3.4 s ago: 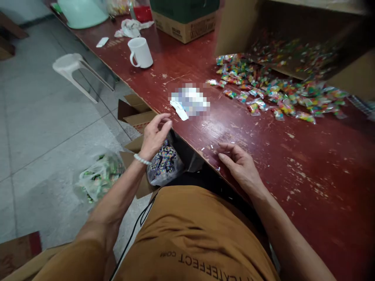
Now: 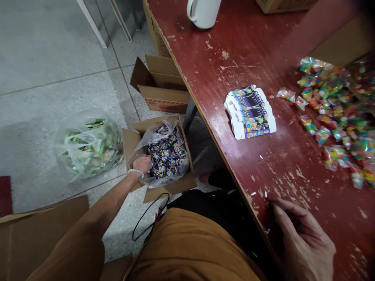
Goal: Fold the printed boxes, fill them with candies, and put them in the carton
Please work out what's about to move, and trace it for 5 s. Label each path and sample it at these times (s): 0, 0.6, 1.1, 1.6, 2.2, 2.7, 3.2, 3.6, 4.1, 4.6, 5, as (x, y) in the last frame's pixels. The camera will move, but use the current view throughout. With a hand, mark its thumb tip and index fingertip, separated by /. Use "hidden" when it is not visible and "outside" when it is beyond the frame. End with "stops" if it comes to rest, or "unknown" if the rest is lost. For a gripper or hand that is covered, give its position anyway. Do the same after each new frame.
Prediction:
purple printed candy box: (254, 116) (252, 115) (260, 119) (281, 156) outside (335, 243) (311, 257) (306, 253) (306, 238) (294, 231) (227, 231)
left hand: (157, 161)/(154, 156) (256, 121)/(248, 106) (266, 133)/(252, 116) (303, 163)/(278, 153) unknown
right hand: (274, 209)/(277, 201) (281, 208)/(269, 201) (287, 209)/(276, 204) (322, 211)/(309, 186) unknown

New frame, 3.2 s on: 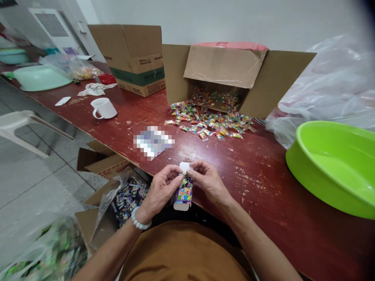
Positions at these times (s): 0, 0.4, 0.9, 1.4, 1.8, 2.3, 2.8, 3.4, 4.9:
purple printed candy box: (184, 190) (182, 190) (181, 183) (182, 184) (162, 217) (167, 185) (172, 189) (173, 192) (174, 196)
small clear packet of colorful candies: hidden hidden hidden hidden (200, 138) (185, 155) (176, 175) hidden hidden
left hand: (185, 176)/(182, 175) (181, 168)/(190, 176) (178, 164)/(191, 184) (183, 169)/(187, 168) (157, 226)/(162, 209) (171, 188)/(175, 178) (172, 174)/(182, 179) (175, 174)/(184, 178) (172, 172)/(188, 181)
right hand: (188, 171)/(190, 168) (187, 172)/(186, 172) (183, 167)/(184, 169) (188, 158)/(184, 161) (198, 139)/(199, 137) (185, 153)/(187, 148) (187, 165)/(184, 162) (180, 179)/(177, 173) (176, 183)/(174, 184)

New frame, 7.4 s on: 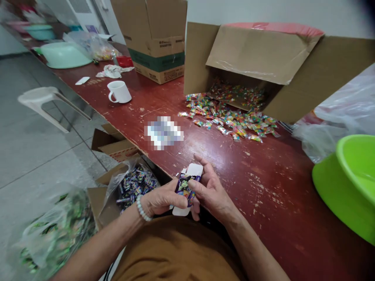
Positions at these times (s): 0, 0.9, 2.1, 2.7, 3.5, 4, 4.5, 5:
purple printed candy box: (186, 188) (190, 184) (188, 186) (188, 185) (161, 189) (177, 186) (175, 186) (176, 192)
small clear packet of colorful candies: hidden hidden hidden hidden (193, 158) (182, 176) hidden hidden
left hand: (192, 205)/(199, 203) (193, 177)/(189, 164) (192, 165)/(199, 179) (191, 162)/(199, 166) (164, 192)/(170, 188) (180, 189)/(185, 181) (178, 168)/(187, 181) (174, 166)/(192, 174)
right hand: (190, 181)/(194, 156) (197, 169)/(197, 169) (194, 173)/(192, 172) (194, 174)/(189, 170) (195, 153)/(196, 149) (187, 173)/(185, 176) unknown

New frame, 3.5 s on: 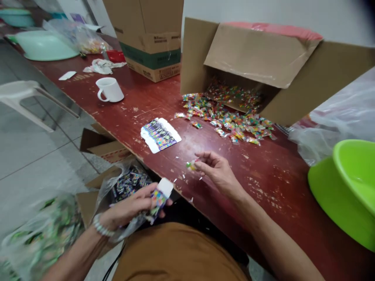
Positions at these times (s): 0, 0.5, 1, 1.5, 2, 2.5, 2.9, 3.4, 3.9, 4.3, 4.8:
purple printed candy box: (158, 201) (176, 197) (173, 198) (174, 204) (167, 203) hidden hidden hidden hidden hidden hidden
purple printed candy box: (165, 135) (165, 135) (165, 135) (165, 135) (165, 135) (165, 135) (165, 136) (163, 139) (177, 213) (179, 202) (189, 191)
small clear packet of colorful candies: (192, 165) (181, 186) hidden hidden hidden hidden hidden hidden hidden hidden hidden
left hand: (162, 205)/(168, 198) (179, 200)/(183, 190) (176, 178)/(187, 191) (172, 175)/(190, 182) (171, 178)/(182, 178) (151, 157)/(147, 148) (166, 145)/(158, 137) (165, 147)/(160, 144) (184, 214)/(192, 210) (193, 203)/(191, 199) (188, 190)/(182, 170)
right hand: (194, 160)/(194, 155) (186, 183)/(184, 186) unknown

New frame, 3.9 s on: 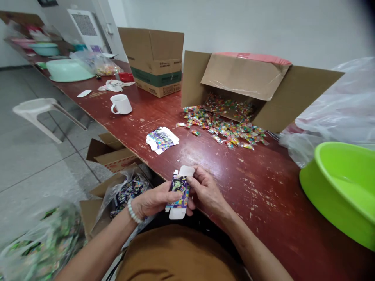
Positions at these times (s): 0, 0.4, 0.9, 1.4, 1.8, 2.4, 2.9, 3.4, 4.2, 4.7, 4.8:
purple printed candy box: (179, 193) (181, 185) (189, 181) (186, 195) (184, 191) (181, 192) (151, 218) (162, 187) (171, 190) (170, 197) (169, 198)
small clear packet of colorful candies: (195, 133) (195, 133) (195, 133) (195, 133) (195, 133) (195, 133) (192, 131) (172, 164) (177, 180) hidden hidden
left hand: (185, 198)/(192, 200) (192, 192)/(191, 192) (188, 184)/(183, 168) (189, 180)/(184, 172) (183, 170)/(196, 182) (181, 174)/(189, 173) (151, 226)/(157, 213) (169, 191)/(175, 181) (179, 193)/(181, 180) (178, 188)/(182, 187) (175, 178)/(183, 186)
right hand: (185, 177)/(182, 173) (187, 181)/(186, 170) (194, 174)/(195, 169) (190, 178)/(191, 177) (187, 177)/(187, 178) (186, 176)/(183, 181) (195, 134)/(191, 131) (177, 164)/(177, 161) (183, 173)/(184, 180) (184, 181)/(183, 185) (183, 186)/(180, 187)

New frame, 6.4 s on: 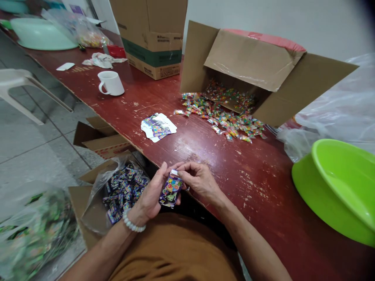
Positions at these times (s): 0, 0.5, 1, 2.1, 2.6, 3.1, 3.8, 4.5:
purple printed candy box: (161, 127) (161, 127) (161, 127) (177, 167) (179, 172) (184, 172) (178, 183) (175, 182)
left hand: (168, 163)/(185, 165) (173, 171)/(178, 171) (121, 178)/(117, 172) (180, 170)/(181, 169) (192, 183)/(188, 186) (188, 172)/(181, 154) (184, 165)/(186, 167) (179, 160)/(188, 162)
right hand: (175, 172)/(175, 177) (165, 208)/(170, 176) (164, 190)/(170, 162) (186, 155)/(185, 154) (184, 168)/(179, 156) (189, 163)/(193, 158) (188, 165)/(187, 167) (185, 170)/(182, 173)

